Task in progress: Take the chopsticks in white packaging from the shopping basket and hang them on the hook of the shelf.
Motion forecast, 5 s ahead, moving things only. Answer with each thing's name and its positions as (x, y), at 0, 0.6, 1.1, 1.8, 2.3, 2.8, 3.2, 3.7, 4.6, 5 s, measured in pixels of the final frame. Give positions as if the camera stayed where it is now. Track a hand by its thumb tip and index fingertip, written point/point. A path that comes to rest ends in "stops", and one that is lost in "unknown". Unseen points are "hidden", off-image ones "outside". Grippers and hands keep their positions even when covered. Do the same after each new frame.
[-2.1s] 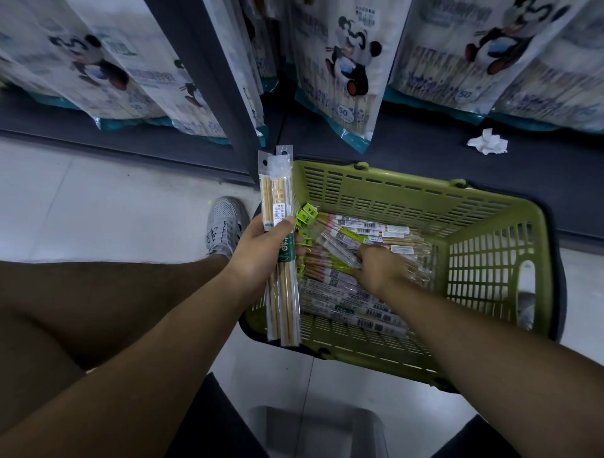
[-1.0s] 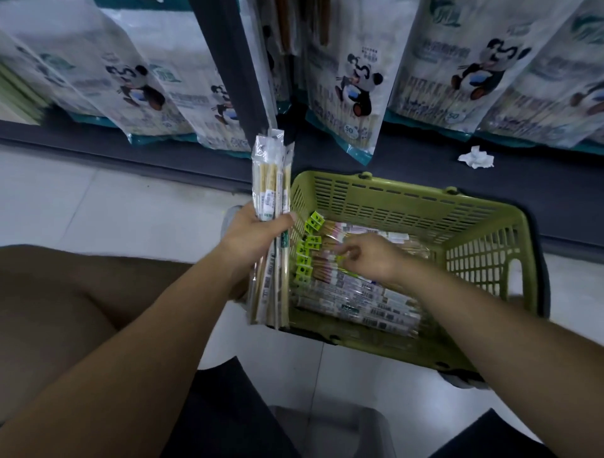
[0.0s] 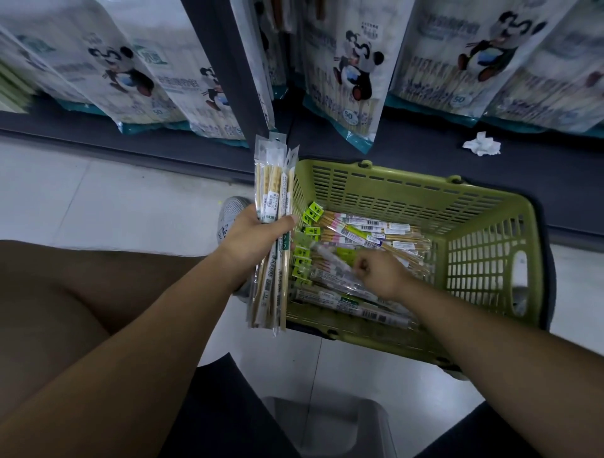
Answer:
bunch of white-packaged chopsticks: (271, 234) (338, 176) hidden hidden hidden hidden hidden hidden hidden hidden
white chopstick pack: (363, 279) (375, 186) hidden hidden hidden hidden hidden hidden hidden hidden
left hand: (298, 218)/(293, 210) (369, 156)/(372, 135) unknown
right hand: (361, 271)/(359, 276) (367, 170)/(378, 157) unknown

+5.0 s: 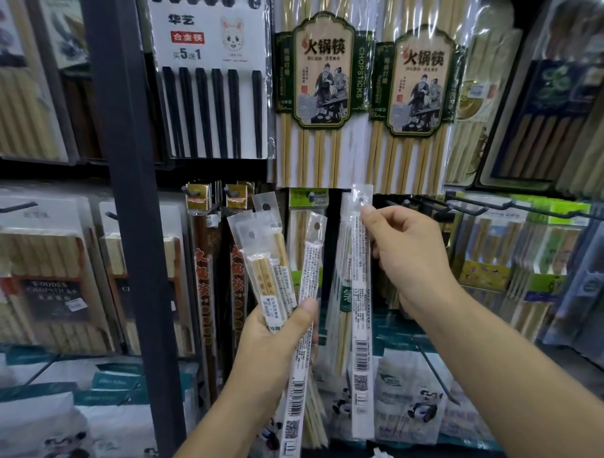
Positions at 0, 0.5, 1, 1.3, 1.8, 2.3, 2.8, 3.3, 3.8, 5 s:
bunch of white-packaged chopsticks: (280, 323) (282, 323) (290, 324) (287, 325) (287, 328) (294, 329) (285, 327) (290, 330) stops
white chopstick pack: (361, 312) (360, 309) (354, 289) hidden hidden hidden hidden hidden hidden hidden
white chopstick pack: (304, 335) (307, 337) (321, 335) (354, 310) (359, 300) (351, 292) hidden hidden hidden hidden
white chopstick pack: hidden hidden hidden hidden hidden (322, 315) (368, 317) (349, 290) (349, 292) hidden
white chopstick pack: hidden hidden hidden hidden hidden hidden hidden (294, 339) (304, 334) (346, 291)
left hand: (312, 305)/(313, 300) (316, 302)/(315, 290) (337, 310)/(328, 289) (311, 296)/(317, 298) (307, 302)/(315, 300) (328, 303)/(328, 297) (316, 302)/(309, 317) (295, 291)/(311, 311) (290, 293)/(319, 292) (309, 292)/(315, 298)
right hand: (365, 204)/(358, 227) (366, 209)/(370, 241) (333, 242)/(329, 256) (372, 204)/(362, 222) (367, 208)/(367, 234) (327, 230)/(322, 248) (367, 206)/(369, 236) (367, 220)/(375, 241) (322, 240)/(320, 251) (347, 228)/(352, 245)

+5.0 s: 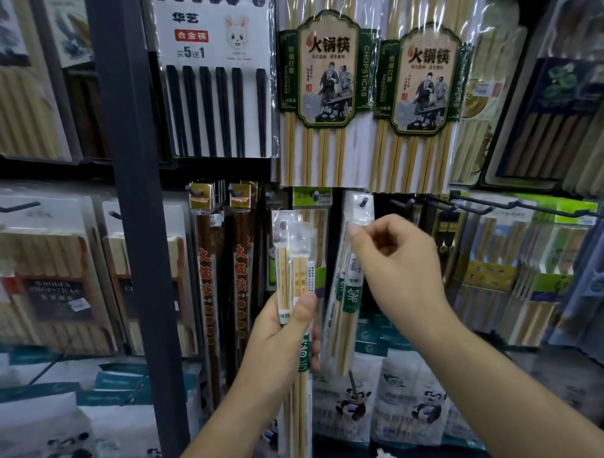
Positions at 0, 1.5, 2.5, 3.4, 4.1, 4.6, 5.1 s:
white chopstick pack: (302, 345) (363, 299) (348, 282) hidden hidden hidden hidden
white chopstick pack: hidden (305, 338) (307, 338) (357, 300) (351, 283) hidden hidden
white chopstick pack: hidden (288, 336) (291, 335) (295, 337) (314, 337) (352, 291) (358, 290)
left hand: (314, 292)/(320, 298) (296, 294)/(314, 311) (298, 292)/(317, 304) (309, 293)/(313, 319) (317, 293)/(332, 296) (306, 299)/(323, 320) (308, 301)/(327, 318)
right hand: (352, 227)/(357, 244) (373, 196)/(372, 223) (358, 219)/(365, 240) (368, 204)/(362, 225) (329, 239)/(327, 259) (370, 198)/(361, 222) (368, 205)/(361, 228)

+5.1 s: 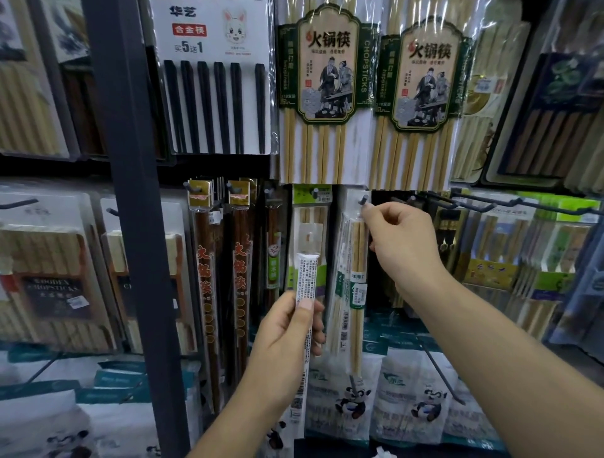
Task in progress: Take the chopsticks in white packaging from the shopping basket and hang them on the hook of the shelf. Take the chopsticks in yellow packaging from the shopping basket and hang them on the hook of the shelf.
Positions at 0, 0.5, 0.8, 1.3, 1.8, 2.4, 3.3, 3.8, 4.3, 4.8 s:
white chopstick pack: (358, 288) (348, 278) (360, 284) hidden hidden hidden hidden hidden hidden hidden
white chopstick pack: (303, 332) (307, 331) (330, 326) (347, 295) (347, 279) (347, 271) (344, 264) hidden hidden hidden
left hand: (308, 299)/(326, 316) (312, 296)/(334, 305) (344, 289)/(357, 286) (360, 262)/(360, 257) (356, 274)/(348, 276) (354, 218)/(347, 212) (265, 405)/(272, 419) outside outside outside
right hand: (368, 203)/(361, 225) (370, 212)/(366, 236) (351, 225)/(346, 240) (371, 190)/(362, 211) (368, 210)/(365, 228) (357, 238)/(357, 216) outside outside outside outside

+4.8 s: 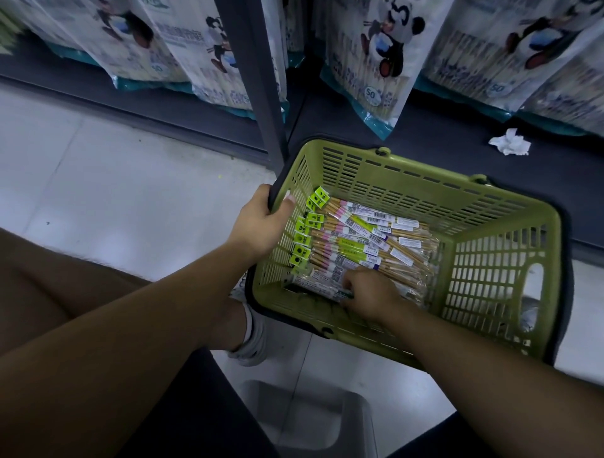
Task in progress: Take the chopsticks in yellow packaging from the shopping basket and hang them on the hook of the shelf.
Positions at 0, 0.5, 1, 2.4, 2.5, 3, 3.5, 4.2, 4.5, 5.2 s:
green shopping basket: (408, 260) (409, 261) (410, 266) (435, 266) stops
bunch of mostly yellow-tagged chopstick packs: hidden (345, 295) (348, 296) (291, 209) (287, 209) (292, 209) (294, 216) (299, 223) (297, 220) (304, 224)
left hand: (290, 193)/(286, 202) (290, 195)/(285, 203) (289, 203)/(283, 207) (295, 176)/(296, 182) (294, 177)/(295, 181) (303, 186)/(303, 191) (308, 191)/(309, 197) (311, 191)/(314, 194) (309, 185)/(306, 193) (321, 189)/(317, 200)
right hand: (339, 299)/(345, 285) (343, 306)/(343, 297) (342, 307)/(342, 295) (356, 258)/(359, 248) (350, 272)/(358, 245) (350, 273)/(357, 246) (343, 248)/(355, 256) (308, 237)/(317, 200) (369, 243)/(378, 224) (361, 239)/(371, 245)

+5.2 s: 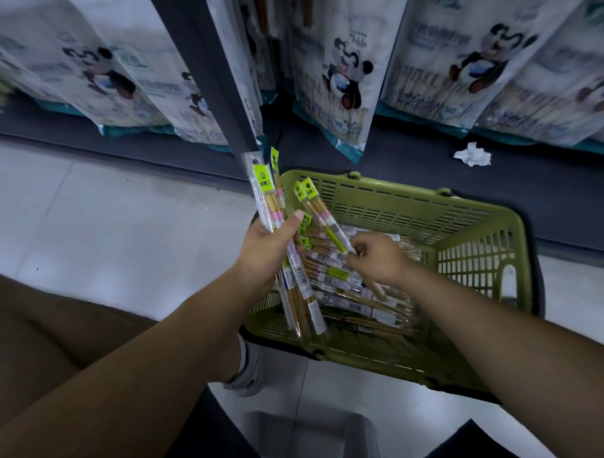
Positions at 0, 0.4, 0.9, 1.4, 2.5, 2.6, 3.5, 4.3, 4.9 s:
bunch of mostly yellow-tagged chopstick packs: (287, 247) (312, 222) hidden hidden hidden hidden hidden hidden hidden
yellow-tagged chopstick pack: (342, 238) (347, 220) outside hidden hidden hidden hidden hidden hidden
yellow-tagged chopstick pack: (335, 241) (331, 219) outside hidden hidden hidden hidden hidden hidden
left hand: (300, 214)/(297, 224) (336, 181)/(330, 171) unknown
right hand: (346, 256)/(355, 261) (338, 229)/(368, 243) unknown

